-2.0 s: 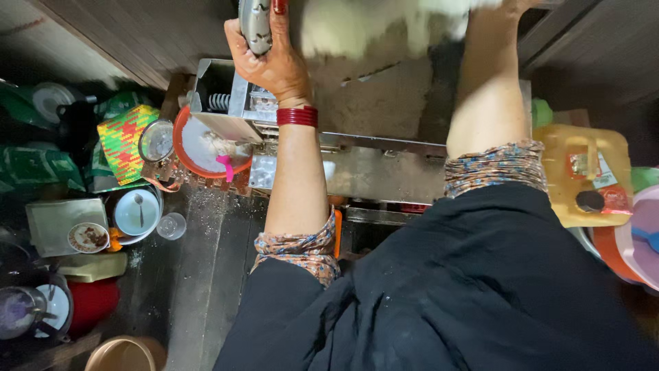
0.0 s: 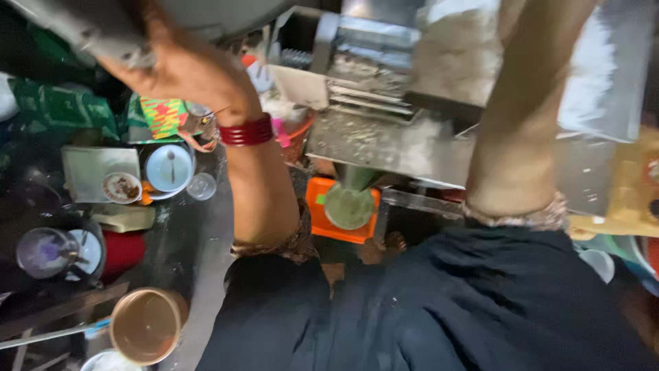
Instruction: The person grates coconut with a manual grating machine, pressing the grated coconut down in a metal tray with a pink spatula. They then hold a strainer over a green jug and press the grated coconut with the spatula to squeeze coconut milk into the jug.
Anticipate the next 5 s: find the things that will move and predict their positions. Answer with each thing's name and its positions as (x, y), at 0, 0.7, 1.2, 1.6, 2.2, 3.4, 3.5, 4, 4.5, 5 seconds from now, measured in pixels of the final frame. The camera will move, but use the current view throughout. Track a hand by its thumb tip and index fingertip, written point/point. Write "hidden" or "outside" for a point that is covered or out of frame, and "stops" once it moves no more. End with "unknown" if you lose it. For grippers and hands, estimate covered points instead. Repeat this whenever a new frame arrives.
large gray basin: (175, 19) (135, 100) (169, 68) (261, 76) (264, 106) (267, 97) stops
orange bowl of grated coconut: (280, 122) (280, 122) (272, 98) (277, 169) (281, 224) (237, 231) (233, 235) (187, 238) (164, 248) (164, 238)
pink plastic spatula: (281, 134) (281, 134) (281, 134) (281, 134) (281, 134) (282, 219) (277, 216) (218, 218) (227, 209) (220, 213)
left hand: (142, 10)/(103, 14) (144, 163)/(120, 163) (161, 95)/(127, 89) (233, 74)/(203, 67) (259, 148)/(219, 141) (248, 280)/(236, 272) (243, 282)/(235, 276) (203, 273)/(203, 273) (183, 253)/(185, 251) (185, 234)/(181, 258)

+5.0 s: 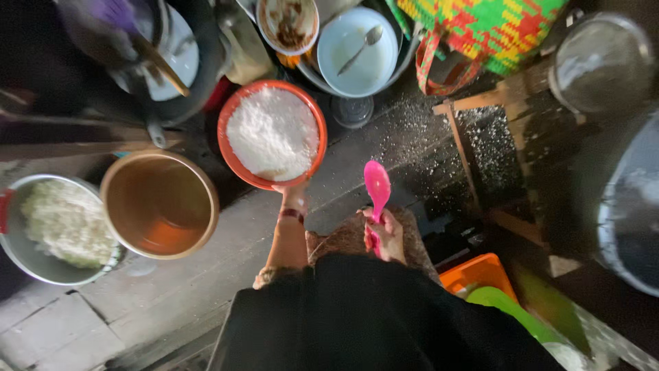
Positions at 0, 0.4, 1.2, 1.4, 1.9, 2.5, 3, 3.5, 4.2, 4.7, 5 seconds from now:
large gray basin: (632, 206) (632, 206) outside outside outside stops
pink plastic spatula: (378, 198) (430, 252) outside outside outside outside outside outside outside outside outside
left hand: (307, 166)/(268, 176) (300, 257)/(272, 221) (578, 204)/(526, 152) (605, 225)/(557, 172) (499, 280)/(449, 252) outside outside unknown
right hand: (361, 210)/(356, 199) (440, 295)/(428, 284) outside outside outside outside outside outside outside outside outside

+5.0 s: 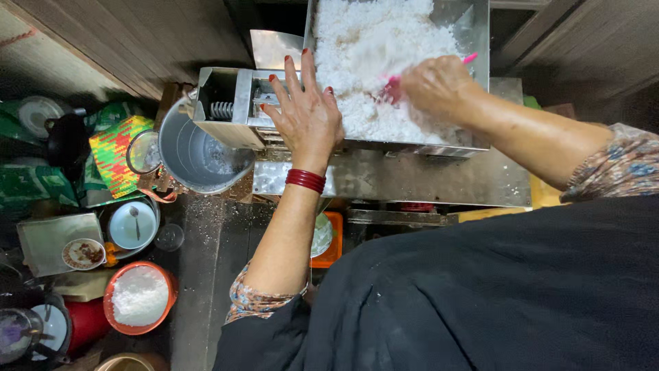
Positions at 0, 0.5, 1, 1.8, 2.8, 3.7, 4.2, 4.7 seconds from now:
pink plastic spatula: (407, 80) (438, 53) (418, 52) (395, 75) (403, 73) (413, 35) (411, 65) (390, 40)
right hand: (418, 82)/(426, 87) (396, 81)/(398, 79) (445, 64)/(449, 60) (413, 76)/(424, 82) (424, 71)/(436, 72) (439, 39)/(446, 44) (392, 109)/(400, 107) (404, 48)/(410, 50)

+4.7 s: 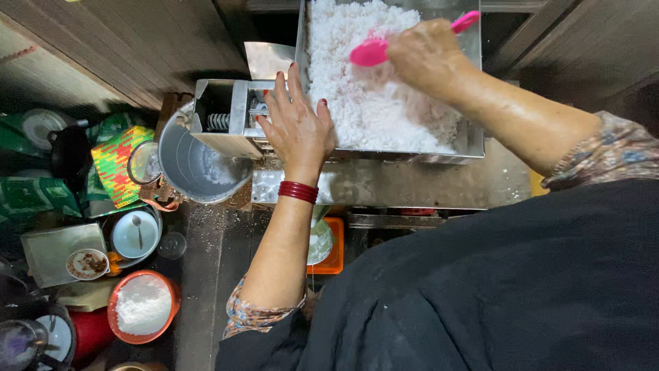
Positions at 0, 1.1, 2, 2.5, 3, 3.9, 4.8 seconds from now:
pink plastic spatula: (385, 48) (412, 53) (392, 72) (379, 67) (387, 92) (379, 76) (392, 79)
left hand: (322, 106)/(290, 64) (320, 106)/(288, 65) (333, 105)/(305, 62) (328, 105)/(300, 59) (328, 109)/(308, 60) (326, 110)/(299, 58) (322, 110)/(299, 58)
right hand: (399, 56)/(405, 58) (382, 93)/(388, 90) (374, 110)/(380, 110) (401, 71)/(404, 75) (400, 95)/(405, 93) (398, 79)/(387, 75) (405, 92)/(407, 90)

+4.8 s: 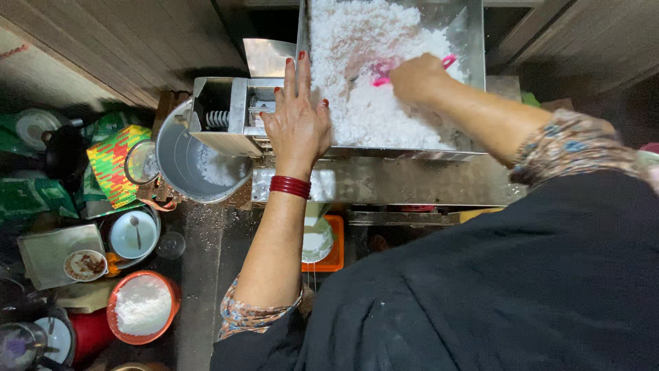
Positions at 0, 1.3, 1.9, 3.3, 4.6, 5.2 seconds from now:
pink plastic spatula: (393, 74) (385, 66) (386, 99) (377, 103) (384, 94) (437, 77)
right hand: (407, 88)/(409, 86) (397, 73)/(401, 75) (401, 98)/(406, 96) (396, 105)/(401, 105) (399, 103)/(401, 99) (399, 106)/(403, 104)

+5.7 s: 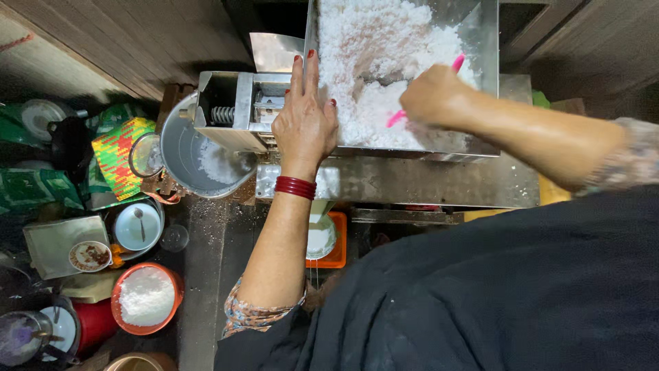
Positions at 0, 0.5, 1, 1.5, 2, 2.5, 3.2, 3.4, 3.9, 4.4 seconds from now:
pink plastic spatula: (405, 112) (393, 56) (381, 68) (388, 95) (391, 92) (393, 99) (392, 103) (392, 106) (387, 74) (378, 81)
right hand: (421, 113)/(429, 111) (411, 66)/(403, 64) (412, 73)/(389, 69) (414, 90)/(399, 91) (403, 93)/(406, 93) (408, 110)/(408, 102) (410, 100)/(414, 97) (404, 112)/(405, 110) (400, 82)/(401, 80) (388, 95)/(394, 83)

